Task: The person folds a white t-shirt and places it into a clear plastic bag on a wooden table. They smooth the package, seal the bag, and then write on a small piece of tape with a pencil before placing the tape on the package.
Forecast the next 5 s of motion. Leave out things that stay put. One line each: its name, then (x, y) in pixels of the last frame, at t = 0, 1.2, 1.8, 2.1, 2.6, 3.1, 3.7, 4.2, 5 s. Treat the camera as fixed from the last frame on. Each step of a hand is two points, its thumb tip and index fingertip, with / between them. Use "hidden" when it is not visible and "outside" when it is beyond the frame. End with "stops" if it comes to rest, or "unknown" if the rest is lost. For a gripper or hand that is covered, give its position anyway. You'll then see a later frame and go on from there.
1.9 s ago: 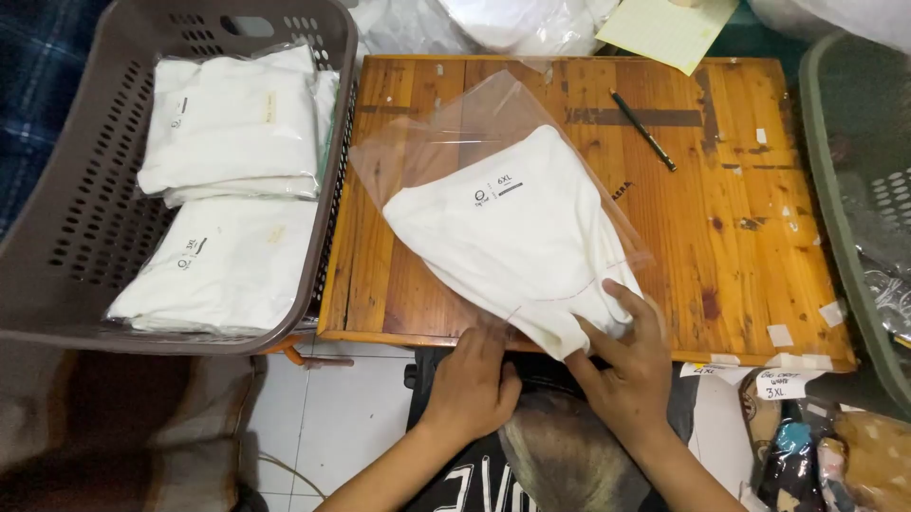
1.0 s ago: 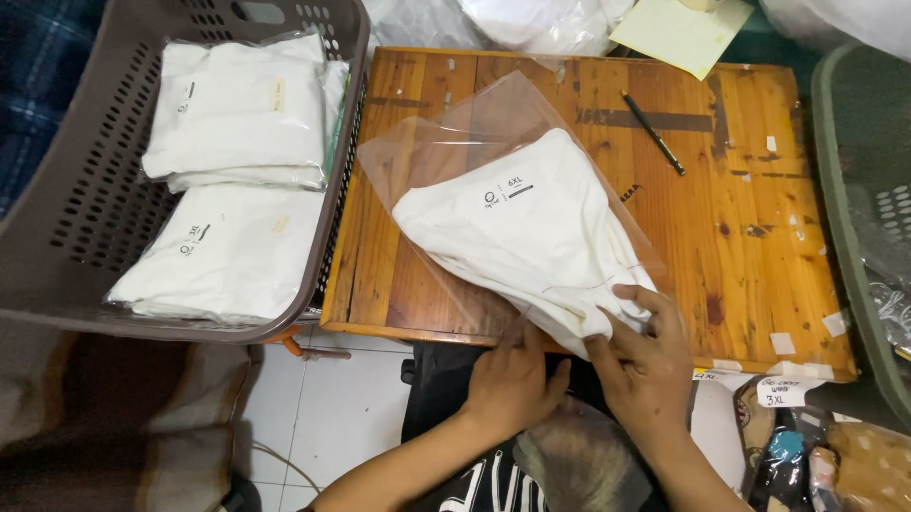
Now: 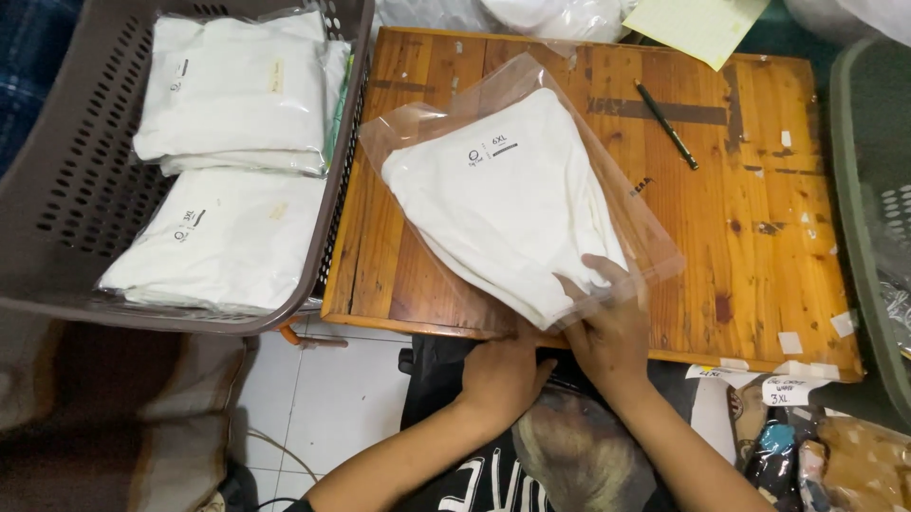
folded white t-shirt: (505, 203) (493, 182) (503, 180) (500, 181) (503, 182) (507, 187) (505, 191) (512, 211) (538, 223)
clear plastic bag: (518, 205) (506, 194) (516, 194) (514, 197) (516, 199) (521, 203) (519, 208) (531, 224) (558, 231)
left hand: (553, 364)/(524, 335) (556, 370)/(525, 303) (542, 359)/(493, 303) (533, 364)/(478, 302) (519, 370)/(473, 309) (491, 363)/(506, 369) (521, 360)/(519, 351) (385, 224)/(368, 193) (393, 233)/(380, 241)
right hand: (563, 300)/(557, 277) (531, 291)/(537, 249) (552, 283)/(570, 216) (578, 262)/(614, 211) (573, 275)/(611, 220) (575, 299)/(591, 233) (523, 352)/(499, 295) (532, 364)/(505, 327) (590, 368)/(573, 328)

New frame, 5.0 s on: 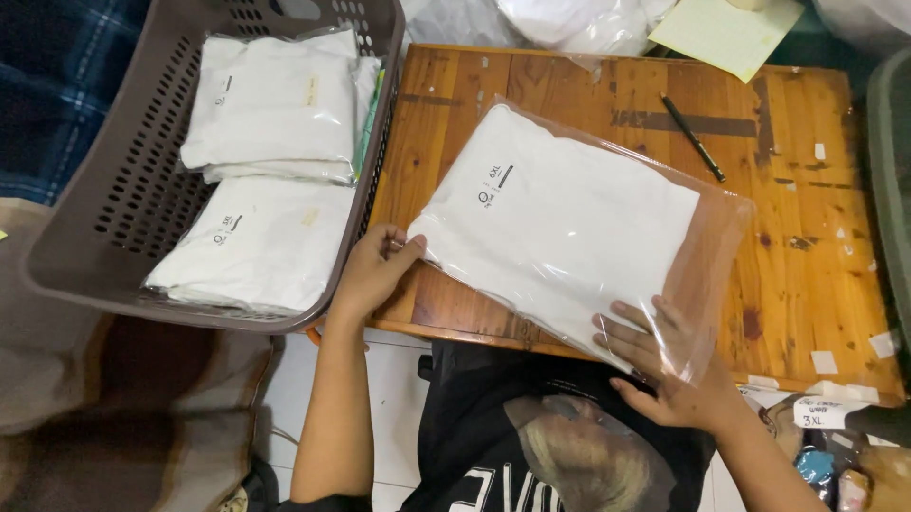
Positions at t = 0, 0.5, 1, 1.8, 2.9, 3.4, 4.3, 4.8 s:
folded white t-shirt: (562, 232) (559, 233) (563, 236) (551, 234) (570, 243) (550, 245) stops
clear plastic bag: (582, 240) (578, 241) (582, 243) (575, 242) (591, 252) (572, 253) stops
left hand: (421, 240)/(408, 247) (415, 250)/(393, 240) (439, 259)/(413, 237) (656, 369)/(646, 378) (497, 185)/(493, 131) (501, 266)/(481, 198) (556, 161)/(541, 130) (514, 173)/(507, 113)
right hand: (612, 377)/(596, 337) (633, 379)/(601, 353) (667, 367)/(648, 299) (677, 291)/(672, 238) (780, 250)/(766, 245) (614, 248)/(624, 197) (581, 229)/(604, 184) (593, 263)/(613, 203)

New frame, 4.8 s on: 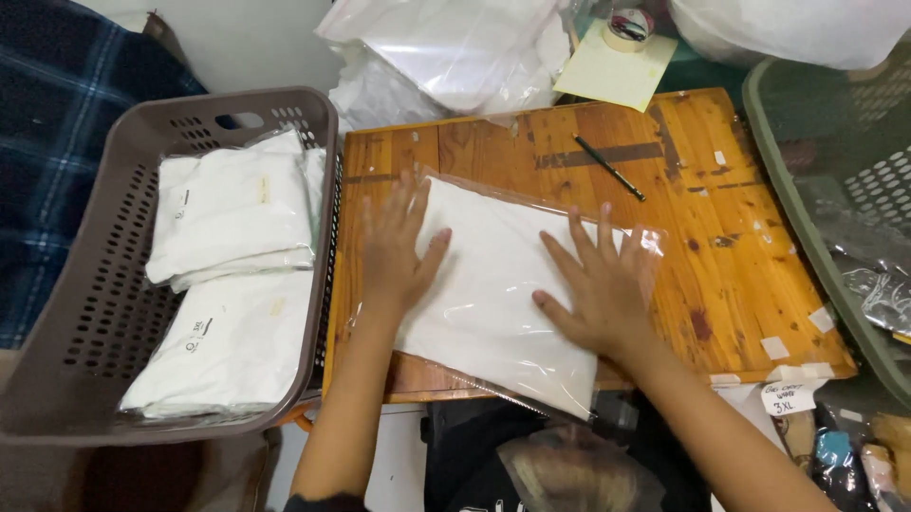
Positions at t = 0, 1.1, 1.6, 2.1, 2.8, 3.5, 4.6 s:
folded white t-shirt: (492, 289) (529, 328) (535, 322) (569, 314) (612, 152) (561, 134) (517, 261)
clear plastic bag: (514, 293) (550, 321) (554, 313) (587, 302) (622, 116) (569, 102) (522, 280)
left hand: (446, 229)/(429, 178) (440, 331)/(399, 300) (543, 194)/(535, 201) (579, 172)/(572, 175) (455, 40)/(462, 37) (415, 40)/(425, 40) (464, 289)/(451, 239)
right hand: (536, 296)/(542, 238) (769, 378)/(769, 370) (683, 375)/(663, 380) (706, 358)/(698, 359) (858, 74)/(843, 90) (728, 44)/outside (599, 317)/(623, 228)

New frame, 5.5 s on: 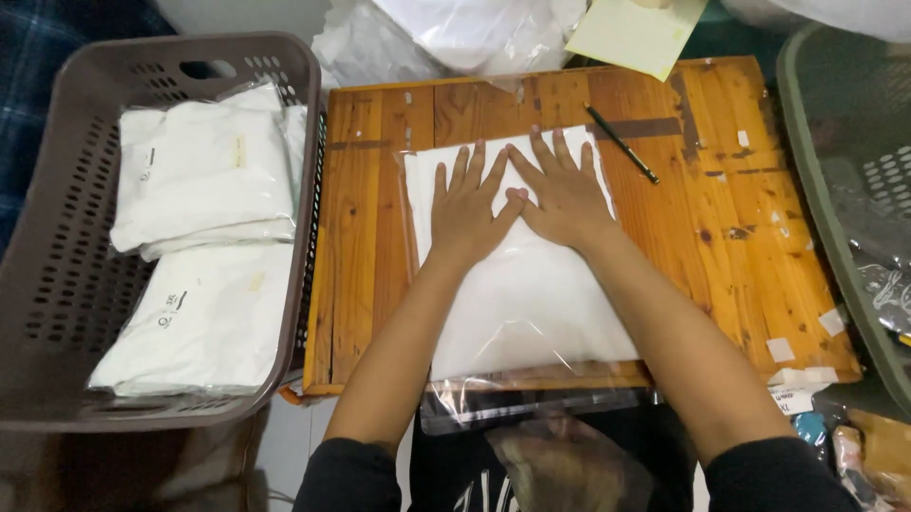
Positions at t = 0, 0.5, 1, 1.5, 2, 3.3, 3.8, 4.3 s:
folded white t-shirt: (520, 256) (526, 258) (526, 251) (522, 253) (524, 231) (513, 217) (512, 214) (519, 210)
clear plastic bag: (522, 276) (529, 279) (529, 271) (525, 272) (526, 253) (516, 238) (515, 235) (522, 231)
left hand: (524, 192)/(505, 153) (441, 172)/(423, 139) (437, 176)/(417, 141) (540, 376)/(548, 310) (540, 344)/(548, 283) (440, 340)/(411, 314) (441, 320)/(437, 303) (420, 317)/(432, 305)
right hand: (513, 191)/(507, 150) (527, 172)/(524, 135) (559, 166)/(567, 125) (573, 348)/(563, 292) (569, 317)/(557, 267) (619, 322)/(652, 317) (624, 313)/(648, 318) (629, 321)/(650, 318)

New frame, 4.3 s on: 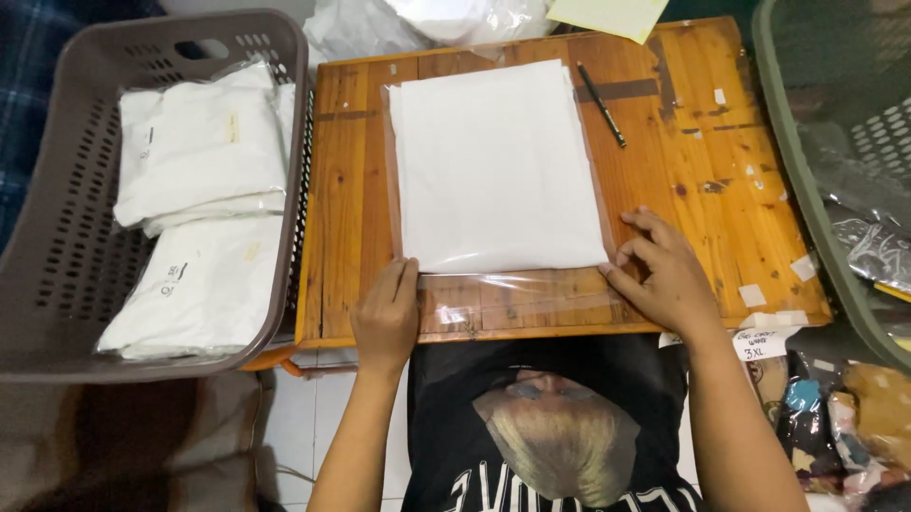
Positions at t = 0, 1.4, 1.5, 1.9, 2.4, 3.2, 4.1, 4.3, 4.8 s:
folded white t-shirt: (495, 168) (493, 175) (490, 176) (486, 179) (492, 174) (499, 180) (499, 183) (499, 182) (500, 195)
clear plastic bag: (498, 188) (495, 194) (493, 195) (490, 198) (495, 194) (501, 201) (501, 203) (502, 201) (505, 213)
left hand: (404, 274)/(415, 262) (405, 289)/(396, 279) (401, 287)/(396, 288) (407, 293)/(414, 300) (401, 273)/(406, 293) (418, 295)/(409, 296) (399, 298)/(397, 320) (400, 300)/(396, 321) (433, 336)/(439, 356)
right hand: (605, 274)/(624, 270) (616, 263)/(620, 271) (616, 264)/(619, 272) (615, 264)/(616, 270) (616, 263)/(619, 271) (617, 262)/(626, 268) (622, 268)/(624, 274) (622, 268)/(626, 273) (637, 256)/(635, 264)

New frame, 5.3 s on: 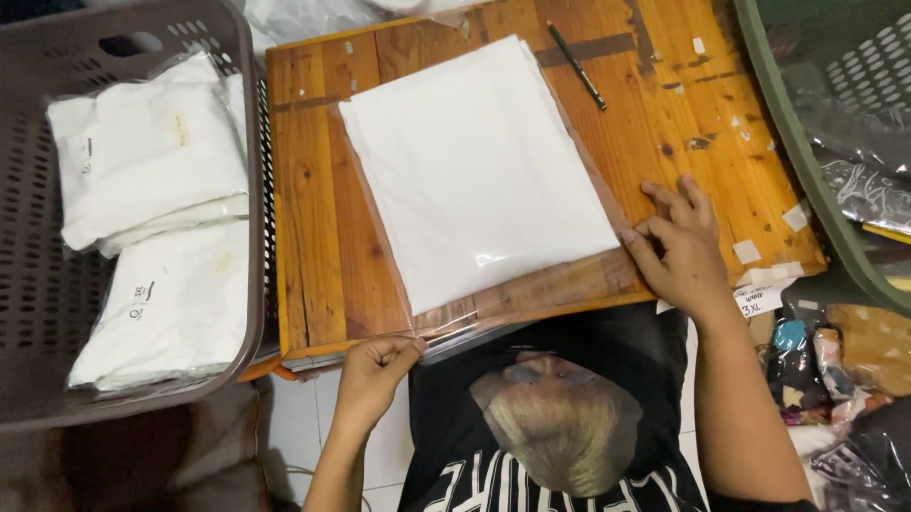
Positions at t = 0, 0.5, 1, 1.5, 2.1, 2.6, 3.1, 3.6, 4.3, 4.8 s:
folded white t-shirt: (473, 176) (499, 174) (495, 169) (495, 171) (497, 171) (494, 174) (497, 172) (498, 174) (486, 188) (480, 197)
clear plastic bag: (481, 195) (512, 190) (510, 185) (510, 186) (511, 186) (509, 189) (511, 187) (512, 189) (496, 206) (488, 216)
thin adhesive liner strip: hidden hidden hidden hidden hidden hidden hidden (511, 356) (598, 341) (792, 342)
left hand: (422, 343)/(429, 351) (498, 359)/(506, 358) (508, 371)/(511, 360) (501, 368)/(512, 351) (500, 376)/(510, 354) (499, 374)/(510, 349) (493, 359)/(508, 358) (502, 352)/(508, 356) (455, 367)/(463, 371) (419, 370)/(423, 376)
right hand: (628, 237)/(636, 247) (666, 193)/(677, 196) (521, 351)/(516, 343) (512, 355)/(507, 348) (508, 357)/(504, 349) (512, 349)/(503, 353) (516, 349)/(515, 360) (535, 355)/(524, 366) (648, 348)/(650, 357) outside

